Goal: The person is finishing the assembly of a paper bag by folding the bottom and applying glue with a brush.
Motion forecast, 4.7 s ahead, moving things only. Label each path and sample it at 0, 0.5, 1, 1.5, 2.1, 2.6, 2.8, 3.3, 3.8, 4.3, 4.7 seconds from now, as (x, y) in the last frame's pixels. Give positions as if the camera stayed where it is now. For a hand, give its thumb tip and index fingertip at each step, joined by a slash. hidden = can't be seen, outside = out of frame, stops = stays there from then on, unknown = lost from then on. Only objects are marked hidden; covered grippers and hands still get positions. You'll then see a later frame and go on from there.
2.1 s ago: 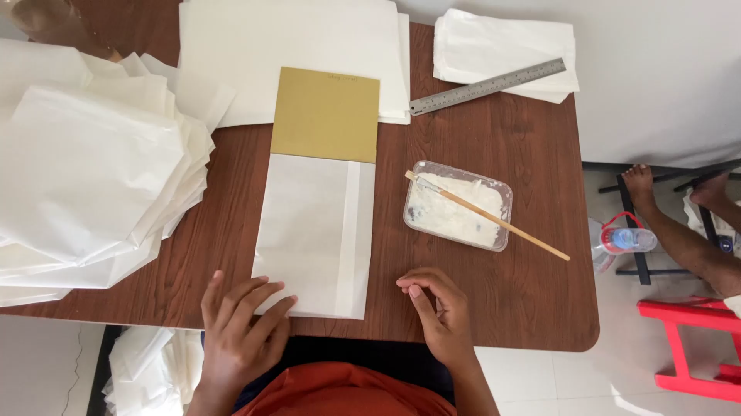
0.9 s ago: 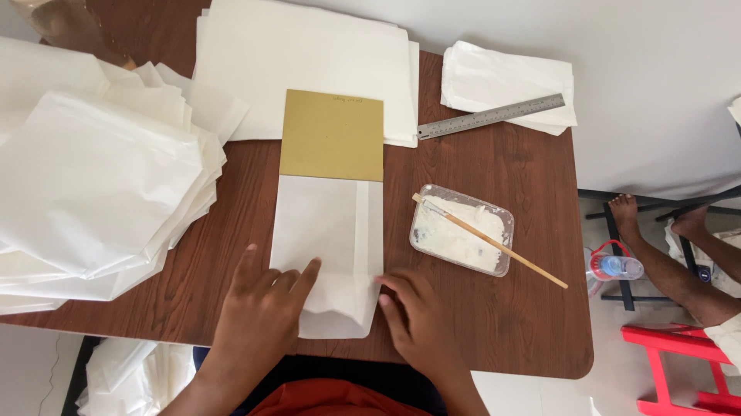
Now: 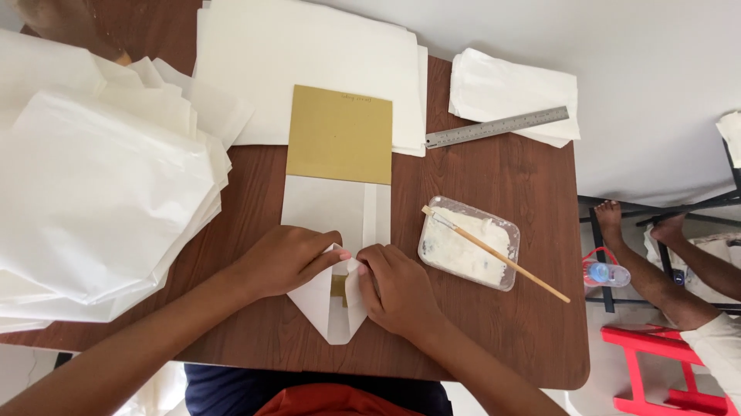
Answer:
white paper bag: (336, 248) (336, 240) (340, 227) (338, 223) (337, 230) (338, 234) stops
left hand: (339, 253)/(341, 249) (331, 265)/(355, 251) (346, 230)/(354, 229) (353, 230)/(351, 236) (339, 227)/(330, 237) (345, 239)/(324, 245) (340, 242)/(318, 245) (346, 250)/(315, 241) (331, 259)/(306, 253) (346, 227)/(340, 236) (345, 221)/(336, 225)
right hand: (364, 265)/(359, 264) (364, 252)/(361, 258) (362, 249)/(360, 254) (364, 245)/(360, 253) (357, 245)/(359, 254) (359, 239)/(355, 249) (358, 237)/(356, 249) (355, 232)/(360, 240) (357, 231)/(365, 243) stops

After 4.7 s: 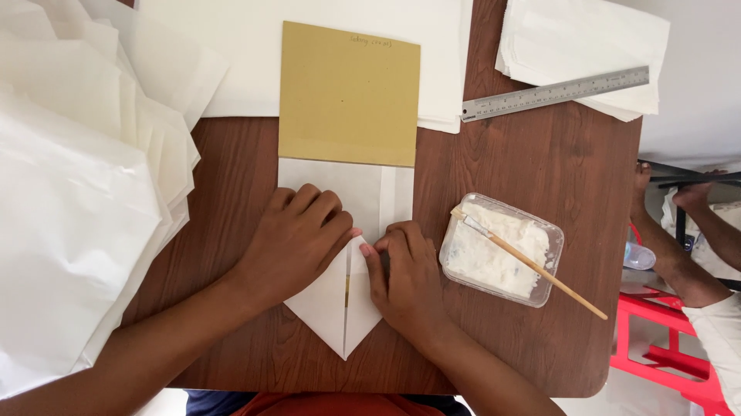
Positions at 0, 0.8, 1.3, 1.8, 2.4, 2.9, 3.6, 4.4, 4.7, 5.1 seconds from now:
left hand: (353, 226)/(341, 230) (341, 253)/(367, 212) (343, 286)/(368, 225) (342, 285)/(367, 225) (342, 284)/(366, 224) (339, 323)/(365, 222) (340, 268)/(365, 224) (335, 257)/(367, 225) (335, 261)/(365, 226) (338, 278)/(349, 216)
right hand: (367, 245)/(377, 256) (367, 243)/(376, 247) (367, 261)/(376, 256) (349, 371)/(345, 358) (356, 361)/(337, 358) (348, 387)/(338, 373) (334, 396)/(342, 336) outside/(327, 362) outside/(327, 370) (462, 345)/(446, 330)

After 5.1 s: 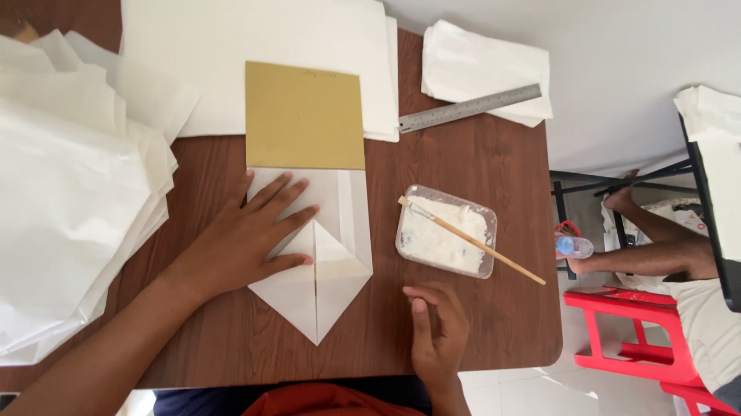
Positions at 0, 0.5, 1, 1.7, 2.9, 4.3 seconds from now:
left hand: (309, 262)/(313, 208) (305, 256)/(283, 245) (286, 251)/(278, 254) (275, 255)/(261, 266) (264, 248)/(267, 263) (312, 282)/(294, 256)
right hand: (419, 299)/(406, 292) (341, 254)/(340, 235) (342, 253)/(334, 243) (341, 256)/(339, 255) (332, 262)/(318, 256) (325, 257)/(346, 253)

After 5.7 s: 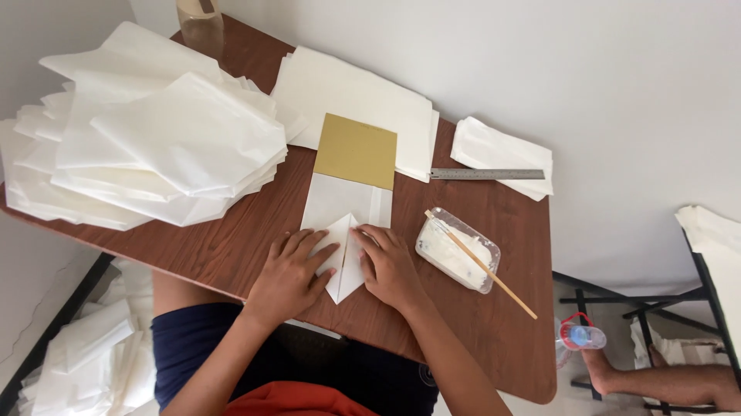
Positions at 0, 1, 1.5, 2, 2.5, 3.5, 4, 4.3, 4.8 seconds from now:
wooden-handled glue brush: (480, 263) (480, 263) (517, 293) (485, 311) (492, 301) (493, 274) (457, 269) (397, 270) (404, 287)
left hand: (331, 270)/(336, 248) (358, 225)/(358, 209) (357, 225)/(341, 222) (353, 225)/(339, 222) (352, 222)/(355, 214) (315, 263)/(348, 226) (313, 258)/(347, 223) (310, 260)/(347, 223) (309, 265)/(348, 225)
right hand: (364, 252)/(349, 231) (513, 303)/(496, 292) (557, 329)/(536, 317) (516, 353)/(495, 345) (529, 332)/(505, 328) (543, 307)/(522, 306) (511, 284)/(495, 286) (447, 303)/(435, 296) (457, 315)/(435, 324)

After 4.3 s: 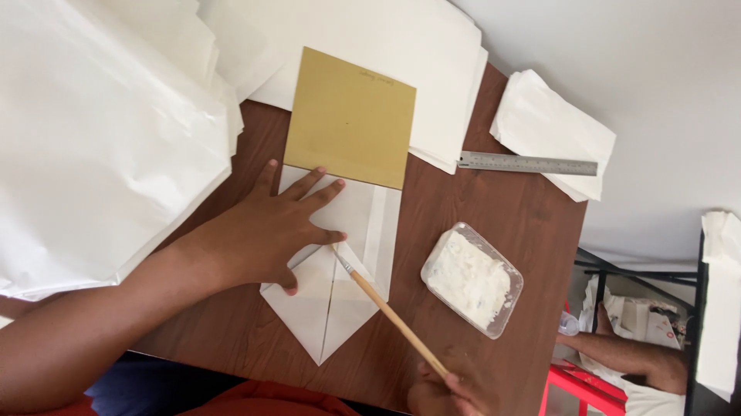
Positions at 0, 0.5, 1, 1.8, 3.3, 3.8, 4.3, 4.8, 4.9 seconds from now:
white paper bag: (331, 257) (332, 257) (331, 256) (331, 257) (329, 258) (317, 247) (319, 247) (330, 251) (333, 254)
wooden-handled glue brush: (405, 332) (408, 336) (406, 336) (425, 330) (518, 354) (515, 379) (534, 386) (534, 355) (522, 361)
left hand: (285, 291)/(342, 237) (285, 292)/(343, 237) (286, 293)/(342, 238) (286, 293)/(342, 238) (279, 290)/(341, 226) (267, 292)/(339, 224) (269, 290)/(342, 223) (283, 288)/(352, 235) (293, 286)/(351, 238)
right hand: (467, 398)/(450, 375) (469, 388)/(440, 393) (467, 411)/(451, 391) (491, 413)/(474, 380) outside/(535, 408) outside outside outside/(556, 399) outside/(551, 401)

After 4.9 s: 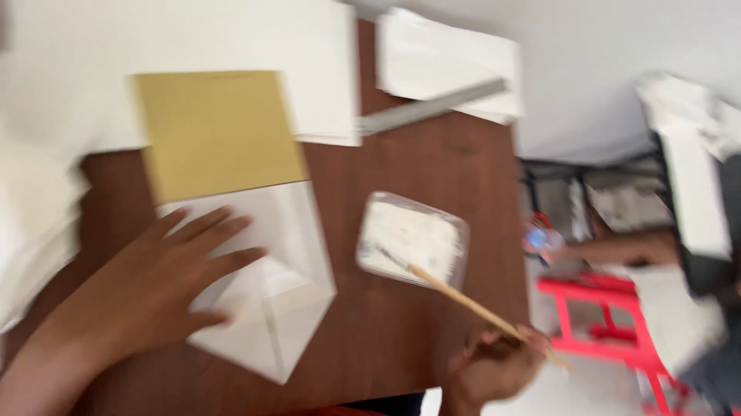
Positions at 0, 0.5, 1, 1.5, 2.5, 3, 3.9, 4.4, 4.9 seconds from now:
wooden-handled glue brush: (472, 306) (367, 321) (368, 324) (373, 329) (387, 328) (381, 320) (380, 313) (375, 326) (372, 343)
left hand: (222, 322)/(257, 254) (230, 318)/(257, 252) (227, 317)/(256, 253) (225, 319)/(254, 253) (227, 318)/(255, 252) (230, 319)/(252, 225) stops
right hand: (538, 343)/(516, 333) (439, 366)/(417, 350) (433, 359)/(411, 347) (442, 373)/(421, 347) (461, 375)/(441, 350) (441, 344)/(429, 328) (454, 354)/(441, 344) (432, 367)/(417, 352) (435, 391)/(417, 382)

